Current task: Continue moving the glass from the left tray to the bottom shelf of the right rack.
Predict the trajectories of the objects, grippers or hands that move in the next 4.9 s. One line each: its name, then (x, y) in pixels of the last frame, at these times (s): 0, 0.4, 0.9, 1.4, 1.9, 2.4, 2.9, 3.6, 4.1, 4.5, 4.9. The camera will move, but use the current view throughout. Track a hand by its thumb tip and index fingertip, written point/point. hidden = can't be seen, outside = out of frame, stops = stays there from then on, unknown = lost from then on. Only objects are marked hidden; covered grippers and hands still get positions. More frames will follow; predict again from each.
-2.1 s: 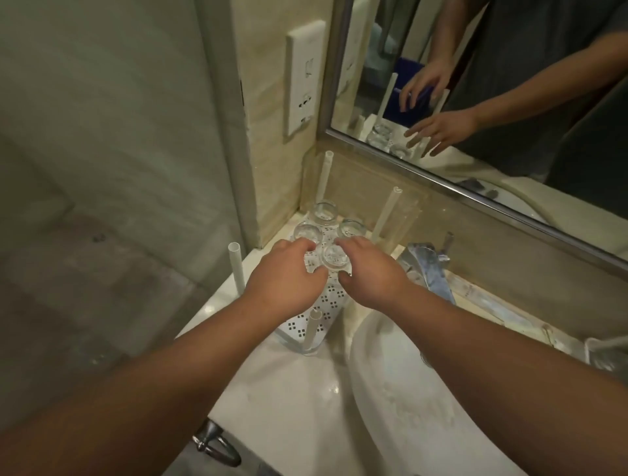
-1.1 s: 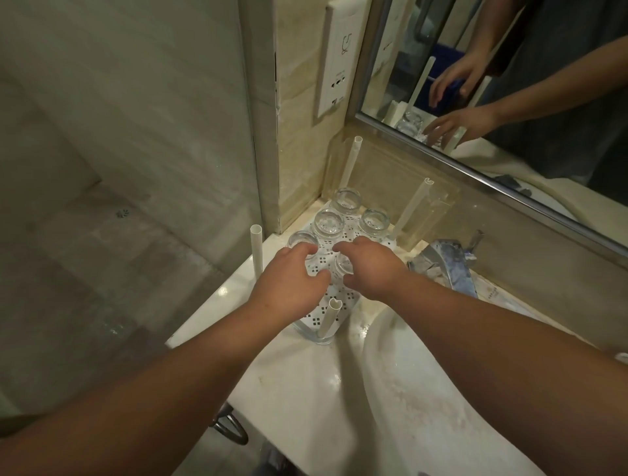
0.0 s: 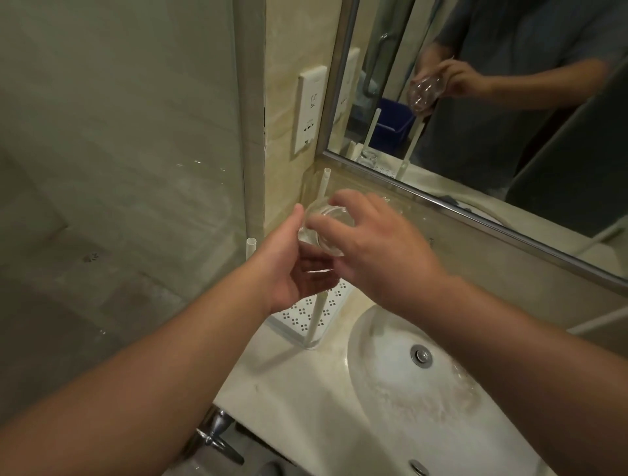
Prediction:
clear drinking glass: (327, 226) (337, 228) (368, 241) (460, 284) (589, 382) outside outside outside outside outside outside
left hand: (307, 205)/(340, 256) (337, 199)/(360, 245) (388, 229)/(364, 227) (475, 323)/(460, 266) (619, 435)/(600, 354) outside outside (620, 474)/(612, 440) (609, 465)/(595, 436) (606, 467)/(593, 433) (603, 464)/(592, 432)
right hand: (343, 252)/(314, 217) (353, 266)/(326, 243) (373, 279)/(379, 252) (490, 307)/(502, 269) (596, 406)/(609, 348) outside outside outside outside outside outside

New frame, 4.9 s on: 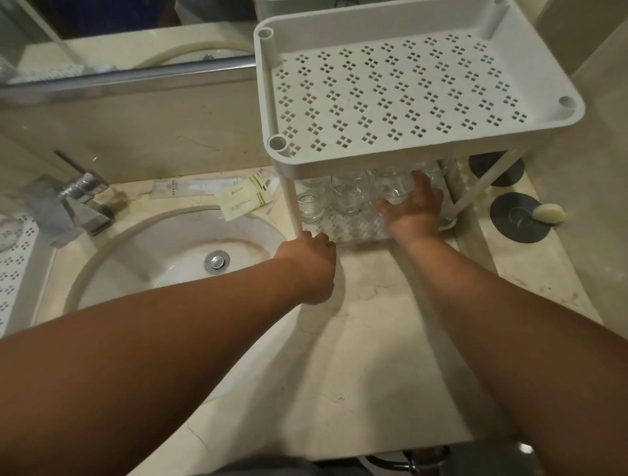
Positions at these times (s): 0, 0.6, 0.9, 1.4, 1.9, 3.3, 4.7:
left hand: (326, 275)/(326, 245) (324, 275)/(325, 246) (323, 276)/(325, 246) (317, 277)/(321, 252) (193, 275)/(198, 242) outside outside
right hand: (379, 196)/(414, 171) (379, 194)/(413, 164) (377, 193)/(410, 167) (373, 207)/(403, 179) (263, 269)/(269, 241) outside outside

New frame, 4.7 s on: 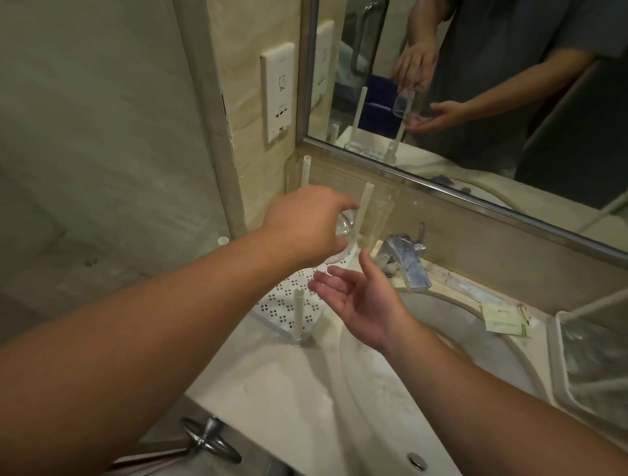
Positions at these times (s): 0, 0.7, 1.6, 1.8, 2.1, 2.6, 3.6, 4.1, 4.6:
clear drinking glass: (339, 234) (379, 257) (437, 318) (484, 336) (567, 376) outside outside hidden hidden
left hand: (348, 231)/(361, 193) (388, 272)/(393, 229) (438, 345)/(431, 287) (479, 364)/(481, 314) (542, 401)/(552, 350) outside outside outside outside
right hand: (359, 248)/(324, 274) (403, 250)/(378, 249) (415, 329)/(446, 275) (459, 349)/(493, 297) (542, 389)/(581, 343) outside outside outside outside

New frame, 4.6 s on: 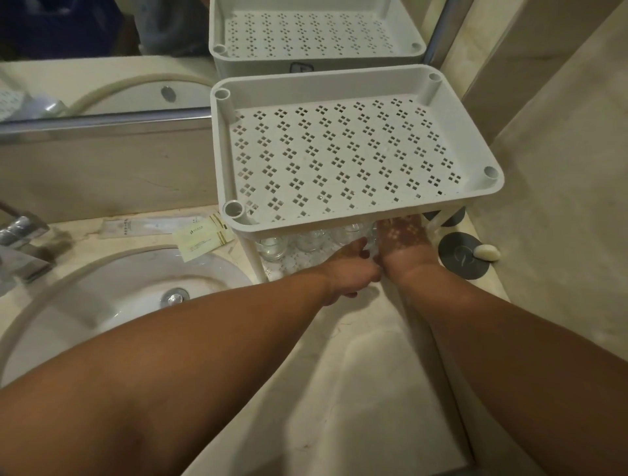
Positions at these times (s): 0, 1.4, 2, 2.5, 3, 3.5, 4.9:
clear drinking glass: hidden (378, 233) (365, 236) stops
left hand: (376, 277)/(365, 235) (381, 281)/(364, 241) (284, 301)/(298, 271) (1, 332)/(26, 293) outside outside outside
right hand: (381, 244)/(380, 214) (376, 258)/(373, 216) (321, 288)/(325, 258) (76, 338)/(64, 305) outside outside outside

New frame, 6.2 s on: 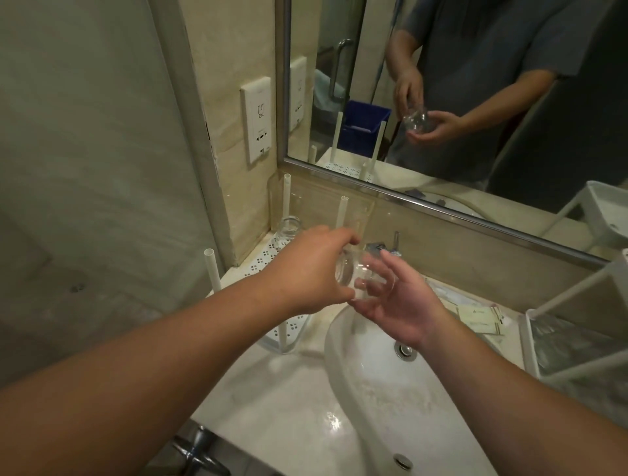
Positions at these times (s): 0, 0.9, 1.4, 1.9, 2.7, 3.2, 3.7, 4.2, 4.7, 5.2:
clear drinking glass: (361, 272) (394, 306) (497, 362) (622, 428) outside outside outside outside outside hidden
left hand: (358, 290)/(361, 234) (391, 304)/(394, 300) (481, 381)/(498, 362) outside/(622, 423) outside outside outside/(614, 397) outside/(606, 398) (572, 405)/(561, 383) (447, 335)/(451, 312)
right hand: (374, 252)/(357, 262) (369, 312)/(384, 262) (470, 373)/(487, 318) (590, 428)/(600, 379) outside outside (626, 414)/outside (626, 414)/outside (599, 418)/(610, 396) (477, 356)/(474, 336)

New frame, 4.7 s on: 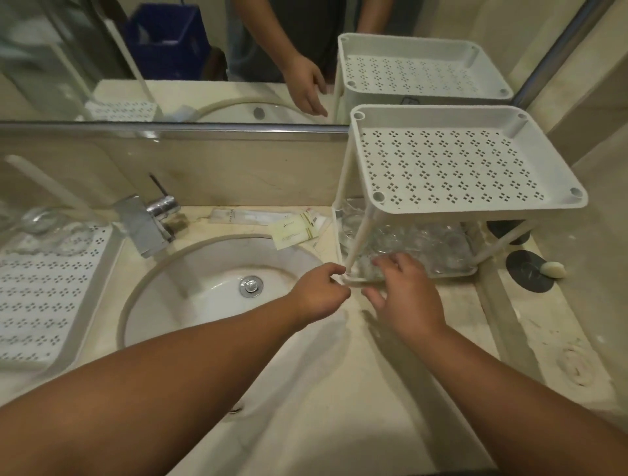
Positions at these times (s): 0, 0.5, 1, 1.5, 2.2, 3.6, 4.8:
clear drinking glass: (57, 232) (57, 232) (57, 232) (57, 232) (55, 229) outside outside
left hand: (343, 289)/(343, 268) (191, 282)/(197, 252) (17, 254)/(17, 214) outside outside outside outside
right hand: (365, 290)/(375, 264) (225, 291)/(224, 269) (73, 280)/(62, 249) outside (17, 239)/(22, 207) outside outside

